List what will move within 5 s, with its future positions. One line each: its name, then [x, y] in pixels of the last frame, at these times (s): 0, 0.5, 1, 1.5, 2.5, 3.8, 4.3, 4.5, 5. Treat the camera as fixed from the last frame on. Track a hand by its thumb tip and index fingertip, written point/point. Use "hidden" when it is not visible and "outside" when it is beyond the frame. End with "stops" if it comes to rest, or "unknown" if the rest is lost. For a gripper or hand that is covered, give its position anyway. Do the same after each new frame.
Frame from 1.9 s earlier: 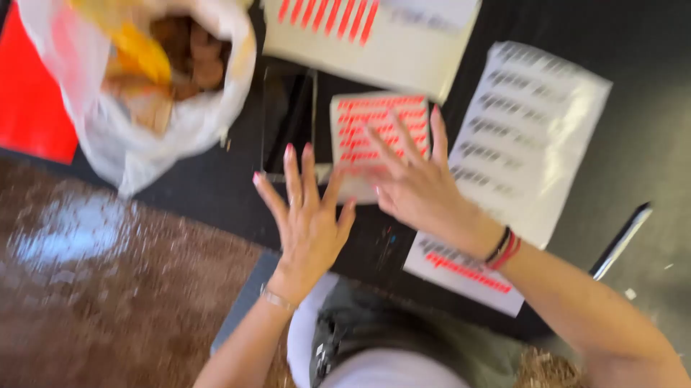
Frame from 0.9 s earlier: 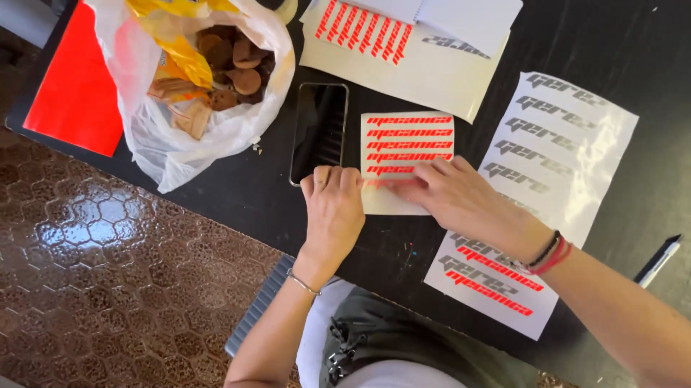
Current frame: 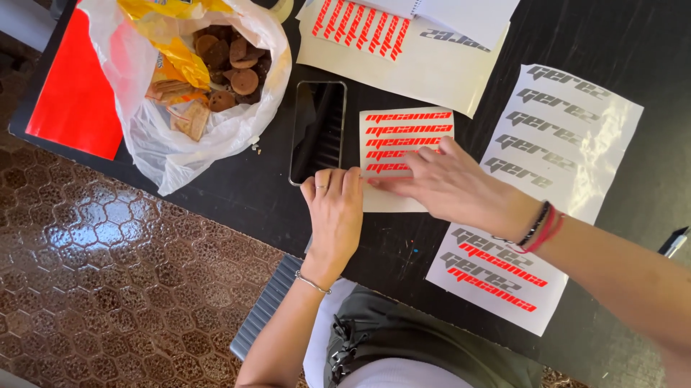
strip of transfer tape with red "mecanica" decal: [383, 182] [406, 181] [409, 182] [389, 183] [401, 183] [398, 184] [401, 182] [405, 183] [408, 182]
left hand: [358, 177]/[357, 178] [338, 188]/[353, 188] [359, 182]/[349, 191] [360, 184]/[356, 193] [361, 184]/[362, 195] [367, 184]/[369, 190] [364, 186]/[364, 193] [370, 187]/[369, 192] [365, 186]/[362, 188]
right hand: [407, 185]/[381, 183] [516, 175]/[448, 176] [519, 182]/[446, 179] [401, 186]/[373, 185] [436, 189]/[402, 192] [422, 188]/[398, 190] [435, 189]/[413, 193] [444, 190]/[420, 193] [465, 194]/[439, 190]

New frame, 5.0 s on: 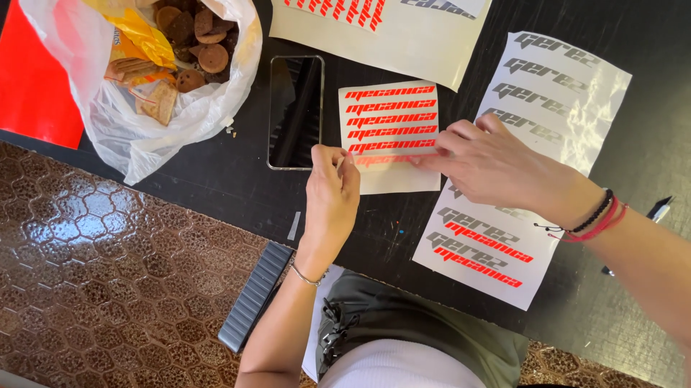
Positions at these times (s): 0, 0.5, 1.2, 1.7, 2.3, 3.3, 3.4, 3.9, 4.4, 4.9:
strip of transfer tape with red "mecanica" decal: [392, 158] [391, 159] [395, 159] [396, 158] [395, 159] [399, 158] [398, 159] [397, 159] [414, 167] [462, 192]
left hand: [347, 164]/[343, 166] [354, 163]/[348, 164] [347, 161]/[347, 158] [346, 160]/[343, 159] [347, 161]/[343, 158] [353, 158]/[350, 157] [346, 157]/[344, 159] [344, 159]/[340, 161] [384, 173]/[386, 181] [392, 207]/[385, 199]
right hand: [450, 169]/[425, 166] [426, 175]/[396, 169] [441, 174]/[417, 168] [461, 175]/[442, 170] [451, 177]/[432, 170] [473, 174]/[446, 166] [471, 171]/[443, 164] [467, 169]/[440, 164] [478, 171]/[459, 168] [509, 215]/[498, 189]

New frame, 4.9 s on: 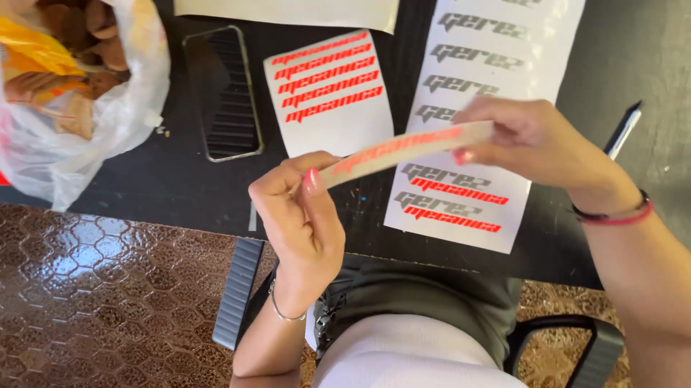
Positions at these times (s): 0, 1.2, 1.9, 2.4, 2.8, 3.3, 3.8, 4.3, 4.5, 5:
strip of transfer tape with red "mecanica" decal: [399, 148] [465, 238] [480, 183] [480, 173] stops
left hand: [313, 181]/[307, 174] [426, 239]/[437, 227] [430, 164]/[422, 164] [424, 160]/[409, 172] [424, 156]/[413, 168] stops
right hand: [462, 160]/[448, 135] [515, 209]/[507, 205] [550, 181]/[545, 187] [546, 175]/[543, 180] [542, 176]/[540, 179] stops

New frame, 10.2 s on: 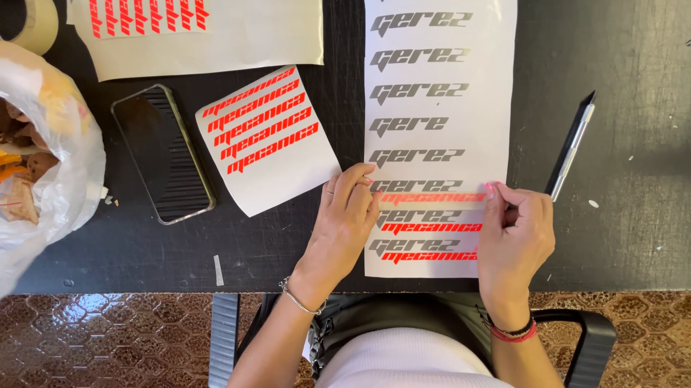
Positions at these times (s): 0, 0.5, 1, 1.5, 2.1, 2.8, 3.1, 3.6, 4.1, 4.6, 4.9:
right hand: [496, 186]/[502, 194] [495, 187]/[503, 195] [495, 187]/[502, 195] [494, 186]/[500, 194] [498, 188]/[501, 195] [498, 189]/[501, 194] [497, 189]/[501, 193] [444, 223]/[441, 213] [439, 227]/[445, 194] [472, 233]/[479, 200] [472, 235]/[478, 202]

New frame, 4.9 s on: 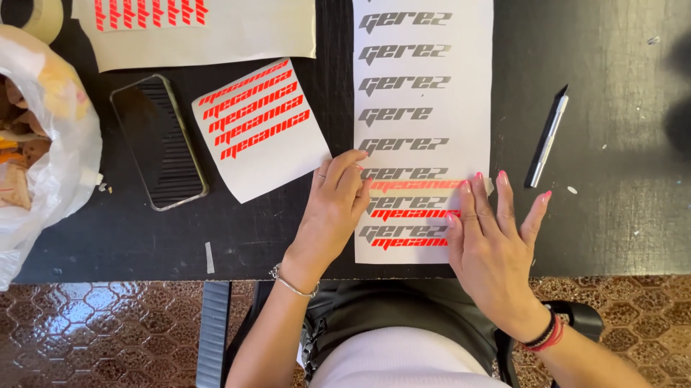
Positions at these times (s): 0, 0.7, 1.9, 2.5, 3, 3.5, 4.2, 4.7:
left hand: [366, 181]/[355, 193] [366, 181]/[357, 195] [368, 180]/[366, 185] [368, 180]/[364, 185] [368, 180]/[364, 184] [368, 181]/[365, 181] [368, 183]/[371, 157] [368, 183]/[367, 184]
right hand: [457, 218]/[462, 186] [514, 200]/[525, 184] [495, 184]/[506, 191] [500, 182]/[504, 188] [495, 184]/[499, 187] [492, 183]/[496, 186] [462, 202]/[463, 186] [382, 233]/[408, 190]

